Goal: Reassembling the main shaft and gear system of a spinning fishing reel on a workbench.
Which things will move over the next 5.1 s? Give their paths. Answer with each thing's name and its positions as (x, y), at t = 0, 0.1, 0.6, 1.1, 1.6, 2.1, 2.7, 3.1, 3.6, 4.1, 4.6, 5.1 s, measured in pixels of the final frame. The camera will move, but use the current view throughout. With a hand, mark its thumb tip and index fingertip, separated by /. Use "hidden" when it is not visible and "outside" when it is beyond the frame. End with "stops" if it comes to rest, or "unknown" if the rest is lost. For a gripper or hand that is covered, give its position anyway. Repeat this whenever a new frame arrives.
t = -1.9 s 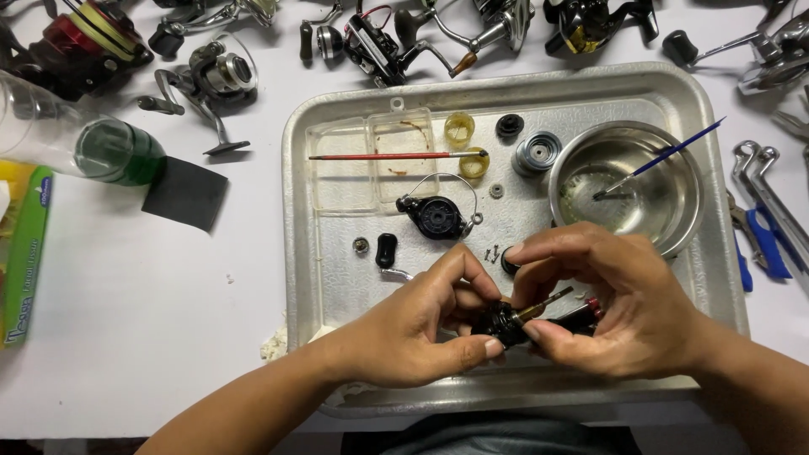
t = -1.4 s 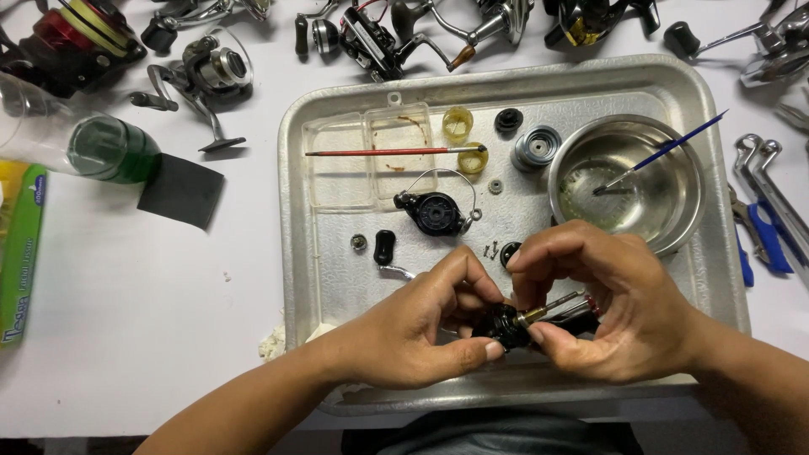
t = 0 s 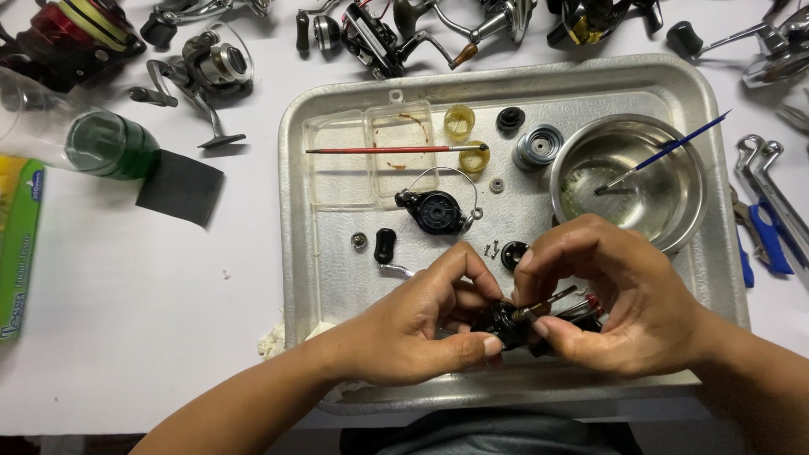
left hand: (497, 343)/(491, 303) (496, 342)/(493, 301) (497, 340)/(510, 306) (500, 342)/(507, 315) (497, 344)/(507, 313) (498, 344)/(506, 316) (500, 345)/(506, 319) (497, 346)/(506, 318) (499, 347)/(506, 323) (499, 349)/(506, 324) (497, 351)/(508, 326) (500, 341)/(505, 313)
right hand: (537, 324)/(530, 269) (535, 324)/(531, 266) (539, 318)/(535, 260) (533, 325)/(538, 269) (539, 321)/(541, 272) (534, 325)/(546, 273) (534, 328)/(548, 274) (540, 323)/(552, 269) (533, 329)/(549, 275) (542, 323)/(553, 272) (559, 340)/(559, 281) (571, 342)/(565, 323)

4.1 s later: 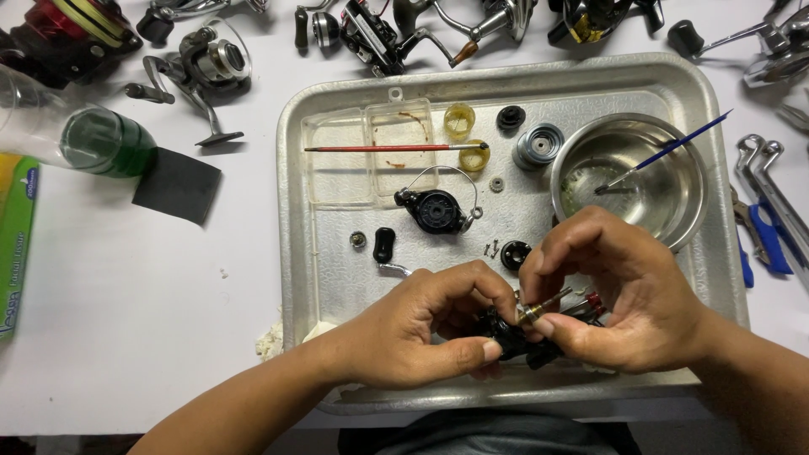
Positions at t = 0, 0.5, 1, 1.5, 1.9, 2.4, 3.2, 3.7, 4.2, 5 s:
black reel body with main shaft: (508, 334) (514, 328) (519, 328) (517, 328) (518, 328) (521, 323) (517, 325) (515, 317) (517, 325) (503, 311)
left hand: (499, 348)/(505, 323) (497, 350)/(508, 325) (500, 340)/(505, 311) (503, 343)/(503, 307) (513, 349)/(529, 309) (506, 354)/(518, 305) (498, 345)/(512, 307) (494, 339)/(504, 290) (499, 343)/(502, 309) (486, 316)/(493, 284)
right hand: (542, 322)/(553, 271) (559, 339)/(559, 280) (571, 341)/(565, 321) (573, 338)/(566, 325) (587, 339)/(560, 312) (572, 290)/(567, 288) (563, 276)/(564, 277) (546, 311)/(536, 295) (536, 325)/(534, 311) (522, 322)/(525, 298)

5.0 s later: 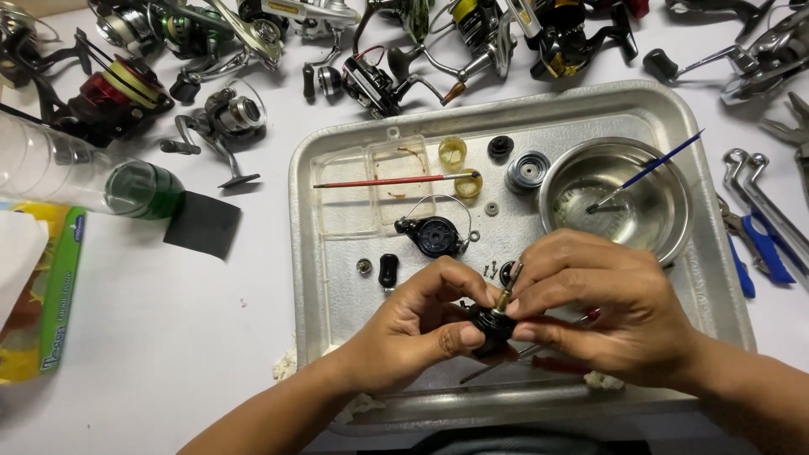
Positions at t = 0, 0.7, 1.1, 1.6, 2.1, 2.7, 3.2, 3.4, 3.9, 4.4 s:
black reel body with main shaft: (492, 329) (488, 323) (475, 294) (481, 303) (479, 303) (483, 304) (481, 302) (478, 300) (465, 288) (463, 282)
left hand: (476, 334)/(483, 304) (474, 327)/(478, 298) (465, 312)/(453, 284) (483, 330)/(464, 311) (477, 326)/(459, 302) (484, 330)/(470, 308) (477, 327)/(456, 285) (477, 325)/(452, 281) (437, 279)/(436, 250) (433, 268)/(436, 250)
right hand: (509, 338)/(511, 316) (506, 324)/(505, 307) (489, 326)/(498, 287) (491, 320)/(499, 290) (490, 321)/(498, 287) (507, 333)/(515, 290) (525, 310)/(535, 296) (530, 303)/(530, 294) (548, 266)/(556, 231) (542, 272)/(553, 219)

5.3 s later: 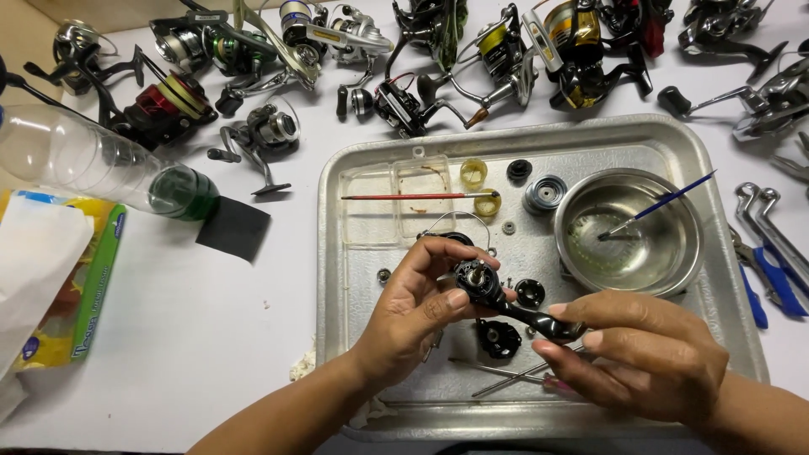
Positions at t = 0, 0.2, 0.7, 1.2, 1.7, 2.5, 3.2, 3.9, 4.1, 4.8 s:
black reel body with main shaft: (485, 287) (480, 281) (465, 275) (433, 269) (383, 246) (452, 291) (483, 330) (486, 339) stops
red-handled paintbrush: (420, 196) (420, 196) (420, 196) (420, 196) (420, 196) (425, 188) (701, 277) (672, 338) (655, 350) (651, 350)
left hand: (461, 295)/(473, 260) (459, 286)/(469, 253) (442, 268)/(444, 251) (418, 254)/(424, 241) (362, 226)/(375, 217) (456, 304)/(450, 270) (489, 347)/(486, 307) (488, 353)/(497, 312) (490, 355)/(498, 317) (489, 350)/(497, 309)
right hand: (541, 356)/(603, 346) (566, 361)/(609, 323) (636, 274)/(623, 299) (613, 268)/(636, 272) (594, 224)/(580, 220) (443, 191)/(450, 191) (652, 291)/(659, 278) (591, 334)/(603, 327) (574, 344)/(583, 337) (574, 342)/(579, 338)

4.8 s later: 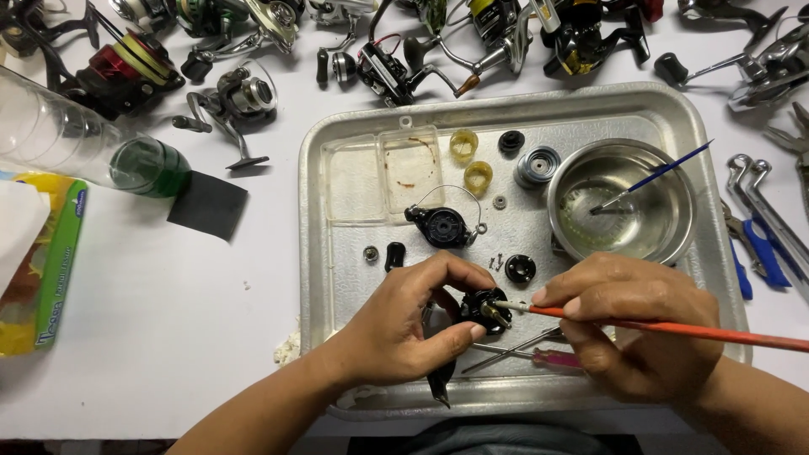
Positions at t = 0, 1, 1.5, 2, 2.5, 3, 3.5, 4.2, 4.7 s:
black reel body with main shaft: (478, 315) (480, 308) (478, 310) (481, 314) (479, 309) (476, 298) (479, 296) (479, 315) (481, 321)
red-handled paintbrush: (651, 325) (675, 271) (577, 321) (578, 334) (608, 291) (637, 301) (639, 320) (655, 252) (648, 266)
left hand: (480, 328)/(489, 286) (478, 323)/(484, 286) (472, 325)/(477, 290) (474, 327)/(478, 297) (474, 320)/(477, 288) (479, 315)/(475, 282) (482, 314)/(474, 279) (484, 329)/(480, 296) (484, 334)/(483, 307)
right hand: (570, 318)/(575, 313) (610, 278)/(631, 267) (516, 304)/(512, 283) (511, 315)/(498, 299) (546, 275)/(537, 262) (543, 305)/(534, 295) (541, 318)/(532, 310) (580, 274)/(588, 250) (554, 302)/(571, 266)

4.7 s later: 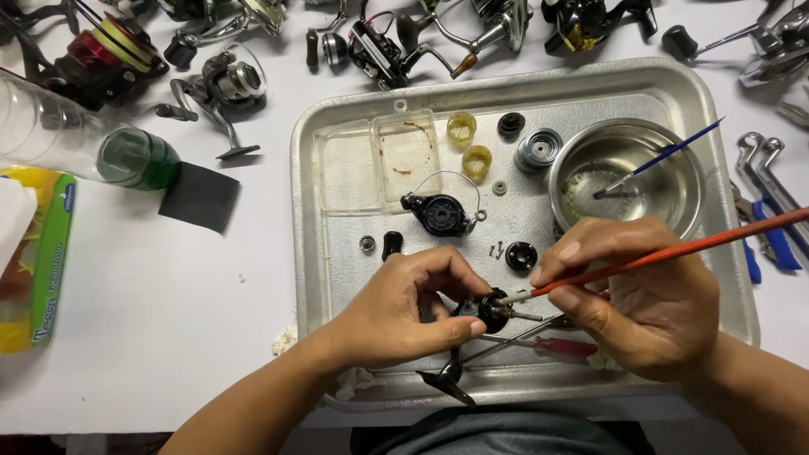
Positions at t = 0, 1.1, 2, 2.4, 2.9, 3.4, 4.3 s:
black reel body with main shaft: (480, 313) (480, 311) (474, 299) (477, 302) (476, 303) (483, 316) (473, 288)
red-handled paintbrush: (657, 255) (666, 242) (654, 258) (656, 250) (651, 218) (581, 219) (642, 305)
left hand: (484, 327)/(483, 298) (483, 323)/(480, 289) (470, 301)/(478, 269) (471, 305)/(480, 272) (469, 307)/(482, 273) (474, 320)/(492, 288) (475, 309)/(471, 260)
right hand: (557, 294)/(574, 256) (561, 285)/(565, 255) (556, 280)/(583, 261) (565, 278)/(594, 249) (570, 261)/(595, 230) (542, 254)/(561, 240) (543, 310)/(578, 293)

